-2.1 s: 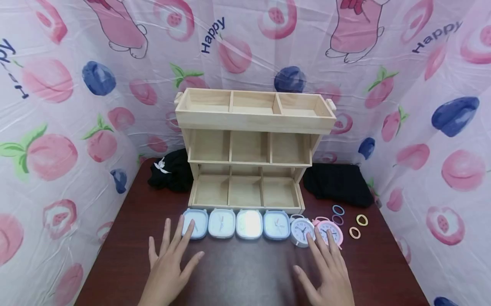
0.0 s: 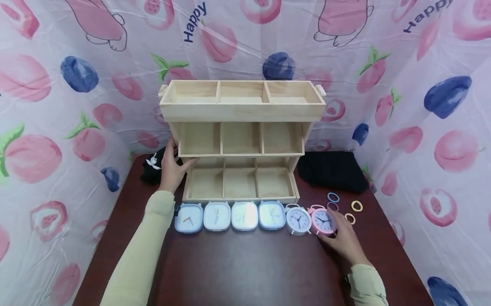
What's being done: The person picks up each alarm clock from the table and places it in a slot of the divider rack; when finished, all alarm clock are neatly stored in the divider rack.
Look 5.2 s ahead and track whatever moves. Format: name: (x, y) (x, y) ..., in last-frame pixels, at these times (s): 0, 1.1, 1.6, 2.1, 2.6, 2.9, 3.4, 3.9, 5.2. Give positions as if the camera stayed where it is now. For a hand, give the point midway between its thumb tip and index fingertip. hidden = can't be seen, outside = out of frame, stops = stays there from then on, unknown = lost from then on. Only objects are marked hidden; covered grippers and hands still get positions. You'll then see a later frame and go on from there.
pink round alarm clock: (323, 221) (307, 193) (275, 184) (271, 186) stops
pale blue round alarm clock: (298, 220) (298, 220) (298, 220) (298, 220) (298, 220) (298, 220) (297, 224) (297, 224) (287, 209)
right hand: (327, 222) (312, 198) (279, 187) (275, 189) (279, 193) (296, 205) (302, 219) (300, 222) (293, 208)

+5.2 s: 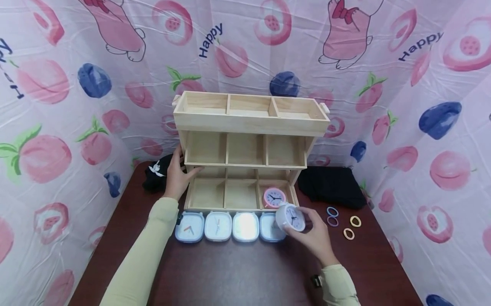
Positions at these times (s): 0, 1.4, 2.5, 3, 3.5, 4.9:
pale blue round alarm clock: (291, 218) (239, 196) (242, 199) stops
right hand: (295, 218) (243, 197) (258, 209) (273, 227) (277, 232) (281, 231)

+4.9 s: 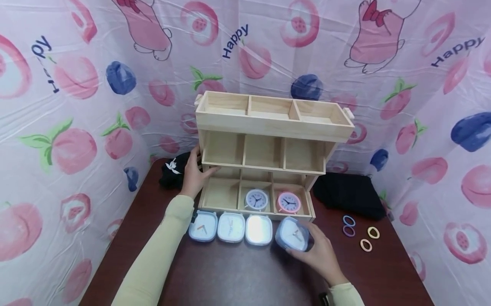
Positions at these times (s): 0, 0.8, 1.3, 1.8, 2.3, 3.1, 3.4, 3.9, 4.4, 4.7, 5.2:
blue square alarm clock: (292, 235) (242, 202) (224, 194) (220, 195) (221, 195) stops
white square alarm clock: (259, 230) (259, 230) (259, 230) hidden hidden (259, 231) (260, 232) (262, 237) (266, 242) (272, 232) (304, 175)
right hand: (296, 236) (246, 206) (228, 195) (224, 197) (227, 202) (261, 226) (262, 230) (268, 236) (273, 242) (279, 231) (308, 184)

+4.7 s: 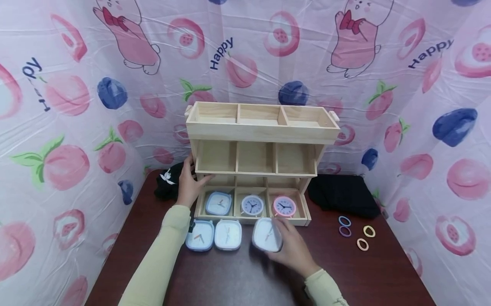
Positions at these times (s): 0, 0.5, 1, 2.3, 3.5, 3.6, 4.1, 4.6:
white square alarm clock: (267, 235) (294, 178) (293, 157) stops
white square alarm clock: (228, 235) (228, 235) (228, 235) (228, 235) (227, 235) (227, 237) (234, 244) (243, 238)
right hand: (274, 235) (299, 186) (298, 163) (277, 191) (232, 236) (233, 236) (241, 243) (249, 237)

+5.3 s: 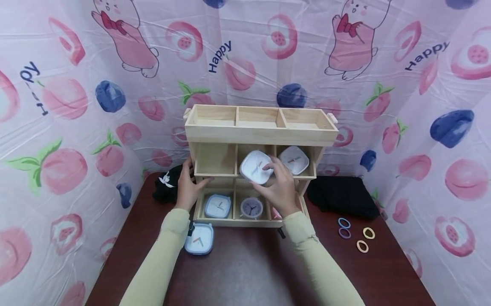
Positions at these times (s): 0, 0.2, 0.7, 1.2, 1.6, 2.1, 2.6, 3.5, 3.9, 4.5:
blue square alarm clock: (199, 239) (199, 239) (199, 239) (199, 239) (199, 239) (198, 239) (197, 238) (209, 247) (218, 232) (217, 168)
right hand: (263, 177) (261, 170) (256, 166) (255, 170) (229, 203) (204, 241) (202, 240) (213, 250) (223, 238) (222, 180)

